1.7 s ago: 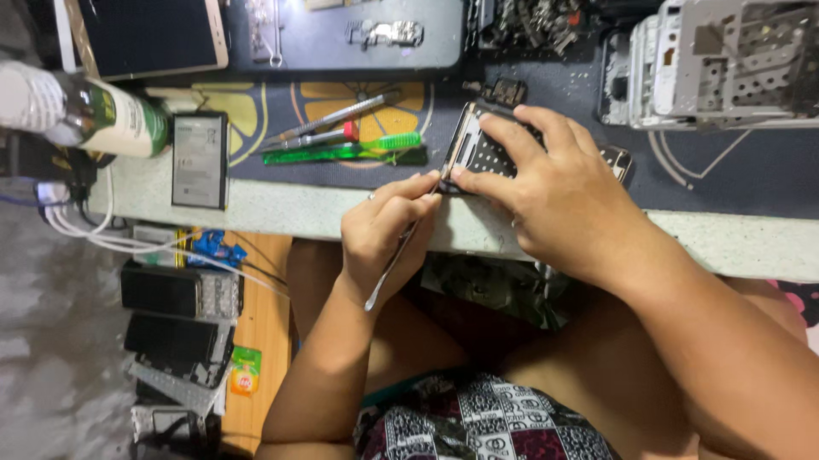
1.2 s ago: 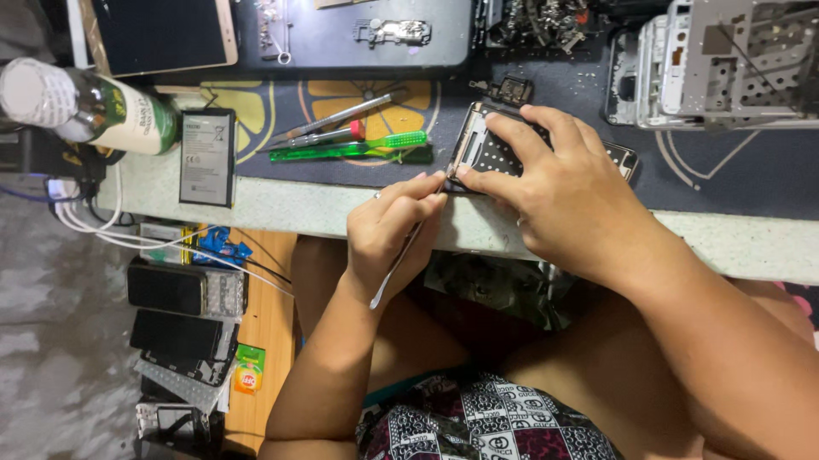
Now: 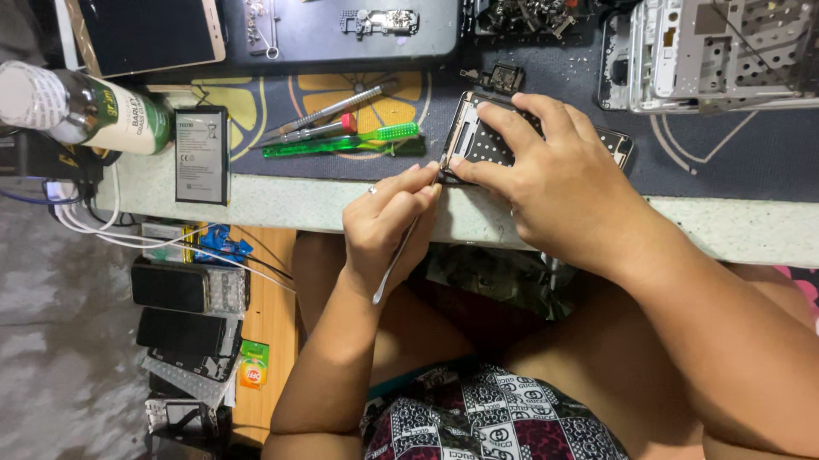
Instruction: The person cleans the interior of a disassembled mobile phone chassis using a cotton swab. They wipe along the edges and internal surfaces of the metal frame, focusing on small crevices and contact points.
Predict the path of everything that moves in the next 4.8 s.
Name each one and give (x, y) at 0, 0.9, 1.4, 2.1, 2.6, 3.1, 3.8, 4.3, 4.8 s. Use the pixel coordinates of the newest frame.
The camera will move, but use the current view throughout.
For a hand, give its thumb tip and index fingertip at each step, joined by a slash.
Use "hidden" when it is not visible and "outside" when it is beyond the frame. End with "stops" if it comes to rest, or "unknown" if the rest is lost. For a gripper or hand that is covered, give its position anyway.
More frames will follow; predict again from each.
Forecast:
left hand: (438, 185)/(423, 202) (434, 190)/(426, 203) (439, 184)/(428, 197) (440, 185)/(435, 188) (438, 184)/(430, 194) stops

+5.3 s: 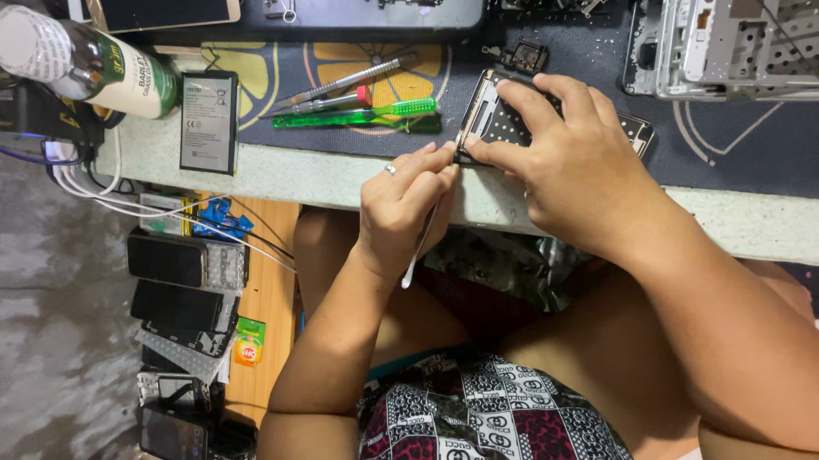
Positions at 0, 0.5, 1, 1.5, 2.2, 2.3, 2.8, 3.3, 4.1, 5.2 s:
thin metal pry tool (swab-like stick): (429, 222) (433, 219) (427, 219) (432, 216) (396, 193) (397, 197) (400, 201) (402, 206) (430, 224) (440, 227)
perforated black phone chassis: (554, 138) (554, 138) (554, 138) (556, 137) (565, 128) (561, 127) (563, 126) (561, 125) (563, 128) (570, 121)
left hand: (456, 166)/(445, 177) (457, 165)/(446, 175) (455, 166)/(448, 173) (456, 164)/(447, 174) (446, 159)/(424, 160) (445, 160)/(426, 163) (443, 159)/(426, 162) (442, 159)/(426, 164) (458, 177)/(449, 169) (465, 171)/(450, 178)
right hand: (515, 174)/(474, 144) (513, 176)/(474, 145) (514, 176)/(475, 145) (526, 175)/(479, 146) (524, 175)/(496, 155) (503, 178)/(501, 151) (488, 152)/(479, 125) (487, 155)/(478, 128) (485, 152)/(477, 124) (479, 128)/(487, 128)

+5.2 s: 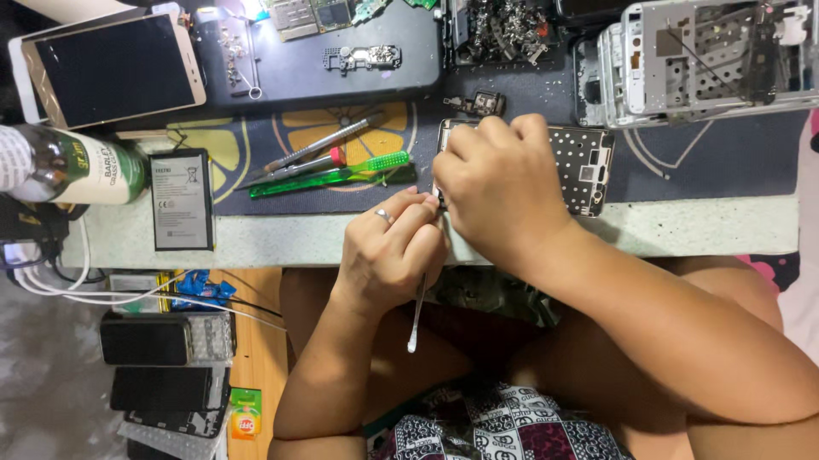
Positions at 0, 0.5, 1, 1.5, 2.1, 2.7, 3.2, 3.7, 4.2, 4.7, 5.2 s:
thin metal pry tool (swab-like stick): (424, 279) (417, 279) (419, 279) (407, 271) (404, 268) (407, 276) (404, 260) (408, 268) stops
perforated black phone chassis: (525, 167) (517, 167) (517, 177) (515, 172) (518, 179) stops
left hand: (439, 223)/(427, 231) (439, 232)/(423, 235) (432, 223)/(424, 232) (429, 212)/(417, 225) (428, 209)/(419, 221) (434, 213)/(418, 226) (432, 200)/(422, 211) (433, 206)/(424, 217) stops
right hand: (445, 181)/(452, 181) (432, 178)/(438, 175) (478, 111)/(482, 122) (523, 242)/(515, 199) (470, 220)/(449, 180) (473, 221)/(453, 186) stops

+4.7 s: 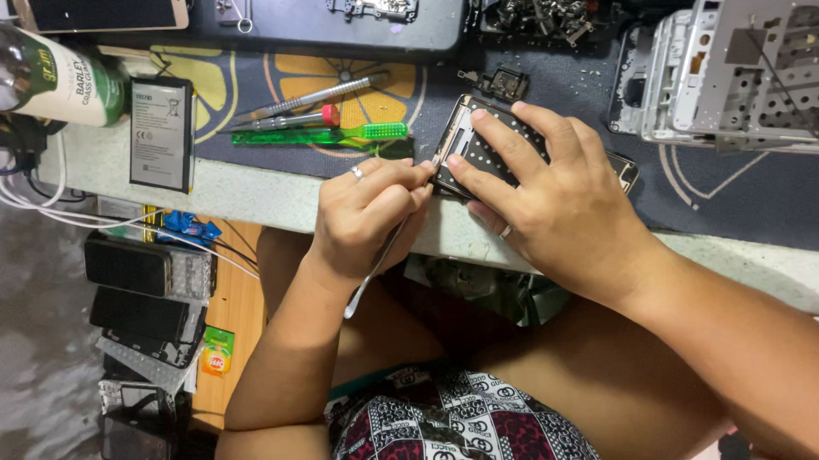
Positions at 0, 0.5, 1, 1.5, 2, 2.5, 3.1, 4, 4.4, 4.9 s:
thin metal pry tool (swab-like stick): (388, 249) (389, 246) (394, 251) (392, 252) (395, 251) (396, 253) (397, 253) (399, 241) (403, 241) (396, 251)

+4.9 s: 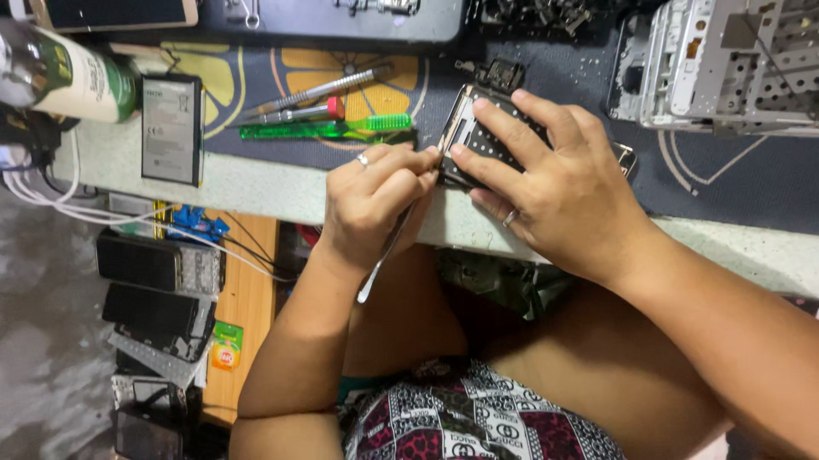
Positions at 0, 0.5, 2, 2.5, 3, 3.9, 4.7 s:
thin metal pry tool (swab-like stick): (397, 235) (392, 226) (423, 219) (382, 268) (398, 278) (426, 296) (412, 218)
left hand: (432, 170)/(422, 181) (433, 169)/(418, 182) (454, 162)/(444, 165) (403, 227)/(406, 203) (393, 291)/(393, 273) (457, 229)/(457, 209) (433, 182)/(432, 172)
right hand: (473, 197)/(457, 152) (477, 196)/(463, 155) (781, 355)/(771, 271) unknown

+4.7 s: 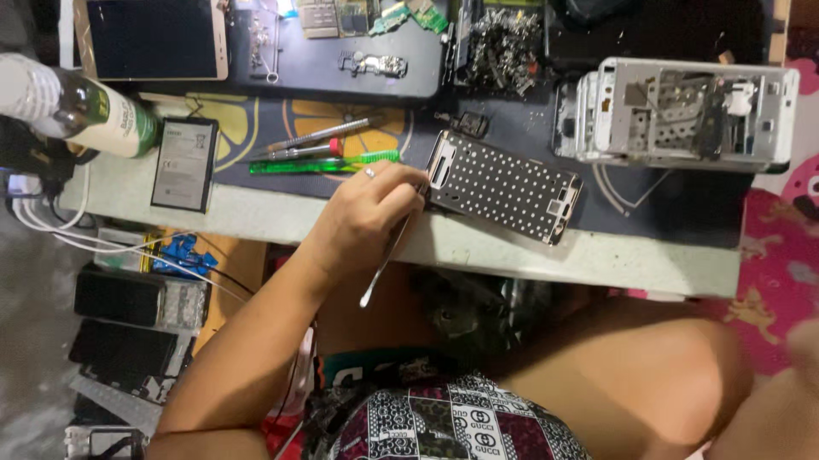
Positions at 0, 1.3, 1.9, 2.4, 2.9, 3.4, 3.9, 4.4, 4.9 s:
thin metal pry tool (swab-like stick): (393, 245) (380, 247) (376, 244) (380, 242) (379, 245) (382, 240) (380, 237) (383, 235) (395, 247)
left hand: (412, 217)/(411, 208) (412, 208)/(405, 206) (413, 203)/(403, 205) (413, 198)/(402, 202) (414, 197)/(405, 201) (414, 196)/(405, 201) (415, 193)/(403, 201) stops
right hand: (684, 293)/(703, 261) (457, 220)/(435, 177) stops

